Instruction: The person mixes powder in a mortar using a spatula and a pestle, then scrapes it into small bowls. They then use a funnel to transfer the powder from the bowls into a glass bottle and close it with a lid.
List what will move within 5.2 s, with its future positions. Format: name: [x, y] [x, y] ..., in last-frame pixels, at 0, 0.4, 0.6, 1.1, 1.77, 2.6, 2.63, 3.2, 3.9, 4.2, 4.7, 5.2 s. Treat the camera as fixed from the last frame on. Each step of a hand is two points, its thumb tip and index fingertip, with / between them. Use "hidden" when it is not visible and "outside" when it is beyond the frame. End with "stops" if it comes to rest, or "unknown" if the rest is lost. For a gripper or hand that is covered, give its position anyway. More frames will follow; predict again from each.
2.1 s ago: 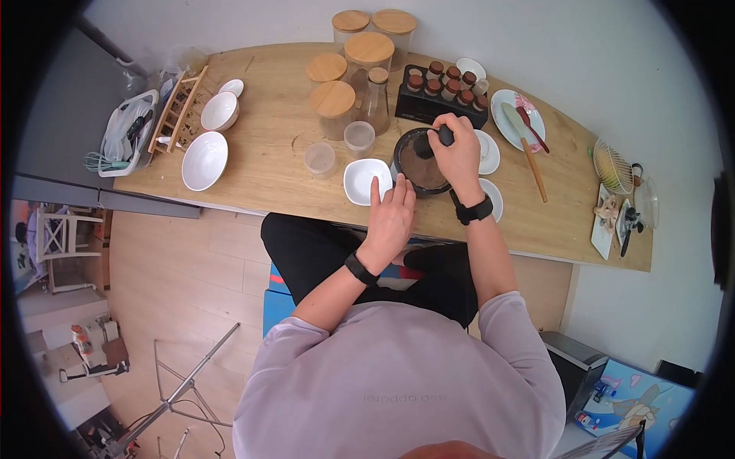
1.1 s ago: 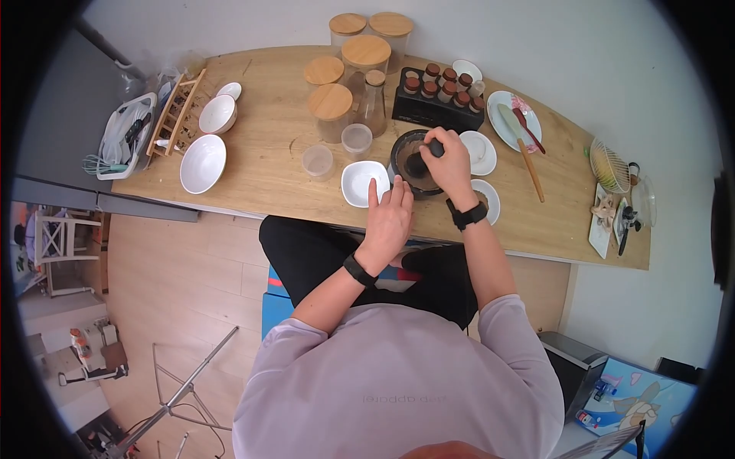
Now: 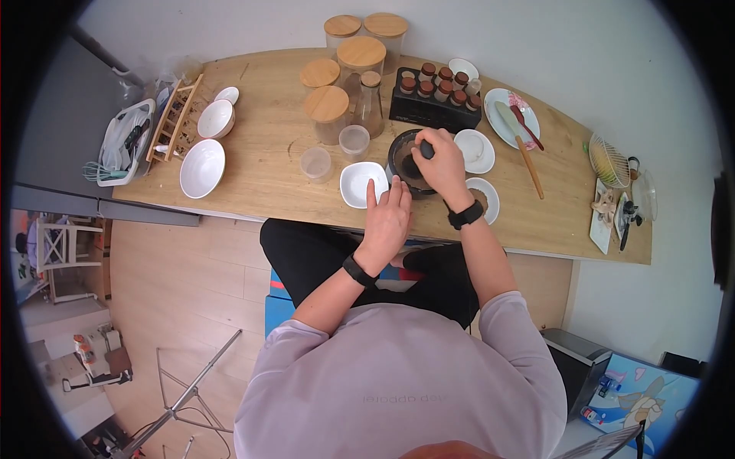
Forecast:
black stone pestle: [419, 158] [431, 157] [440, 156] [421, 165] [420, 146] [427, 154] [424, 158] [426, 156] [425, 150] [420, 145] [429, 151] [437, 153]
right hand: [414, 148]/[419, 142] [429, 148]/[433, 142] [435, 150]/[439, 143] [420, 157]/[424, 148] [414, 141]/[419, 133] [422, 147]/[427, 139] [421, 148]/[426, 140] [423, 147]/[426, 138] [424, 139]/[430, 132] [418, 137]/[425, 129] [427, 144]/[431, 135] [433, 145]/[438, 136]

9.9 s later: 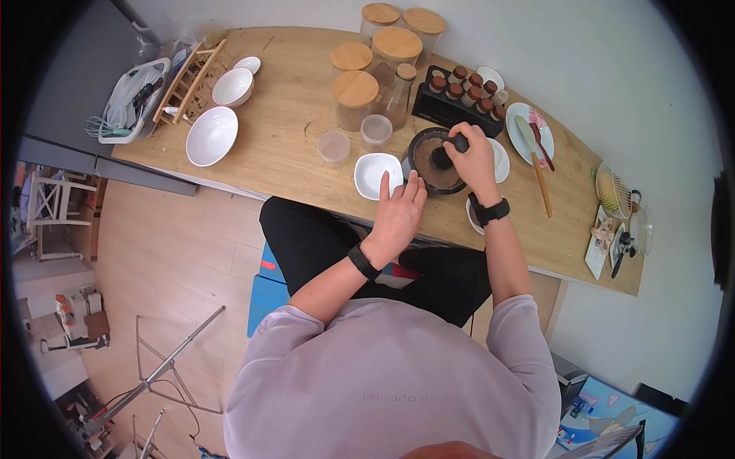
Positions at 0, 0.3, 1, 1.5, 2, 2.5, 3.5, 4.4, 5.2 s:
black stone pestle: [450, 150] [447, 161] [454, 160] [443, 162] [447, 150] [452, 146] [451, 147] [456, 151] [474, 153]
right hand: [447, 144]/[454, 136] [449, 155]/[455, 146] [449, 157]/[456, 147] [438, 161]/[442, 152] [439, 150]/[443, 141] [449, 139]/[459, 134] [448, 137]/[456, 132] [451, 145]/[460, 138] [476, 142]/[486, 143]

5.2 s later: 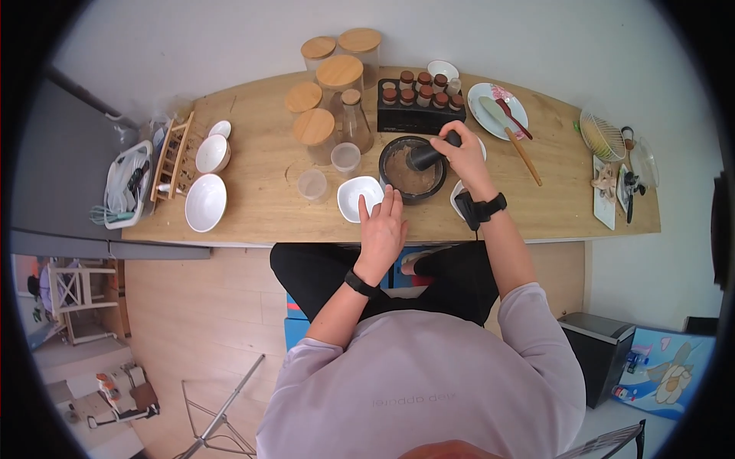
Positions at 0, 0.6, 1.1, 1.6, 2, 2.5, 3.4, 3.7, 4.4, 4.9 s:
black stone pestle: [434, 150] [513, 170] [502, 127] stops
green spatula with wooden handle: [511, 137] [511, 137] [511, 137] [511, 137] [511, 137] [511, 137] [483, 192] [470, 186] [471, 179] [466, 154]
right hand: [434, 139]/[444, 136] [527, 177]/[525, 183] [508, 122]/[515, 129] [503, 120]/[510, 126] [510, 132]/[514, 130] [528, 156]/[517, 156] [492, 190]/[489, 191] [480, 184]/[477, 183] [468, 173]/[459, 171] [455, 153]/[454, 149]

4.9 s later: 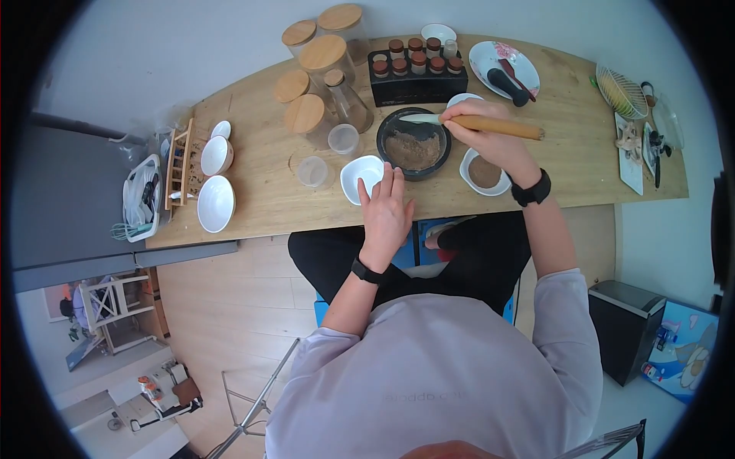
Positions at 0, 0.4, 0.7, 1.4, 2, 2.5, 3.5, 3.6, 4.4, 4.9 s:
green spatula with wooden handle: [465, 122] [455, 125] [456, 128] [465, 101] [466, 128] [458, 124] [454, 142] [467, 146] [463, 116] [459, 146]
right hand: [449, 122]/[448, 118] [439, 125]/[448, 127] [432, 127]/[454, 132] [437, 87]/[460, 114] [448, 125]/[454, 126] [441, 132]/[441, 129] [440, 154]/[439, 154] [455, 159]/[454, 158] [448, 123]/[447, 120] [449, 146]/[450, 143]

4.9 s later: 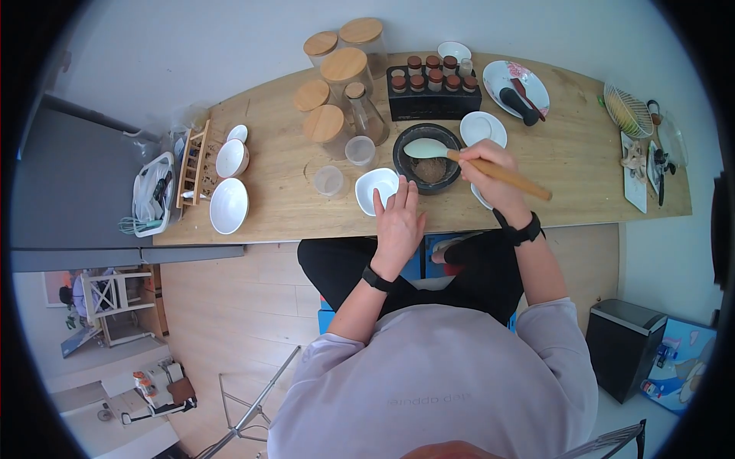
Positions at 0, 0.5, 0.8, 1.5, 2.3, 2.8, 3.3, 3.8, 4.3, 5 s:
right hand: [463, 162]/[464, 159] [468, 157]/[473, 160] [472, 163]/[479, 170] [467, 144]/[473, 155] [458, 137]/[462, 157] [447, 140]/[457, 160] [456, 141]/[465, 160] [455, 138]/[466, 157] [451, 145]/[461, 162] [460, 137]/[470, 159]

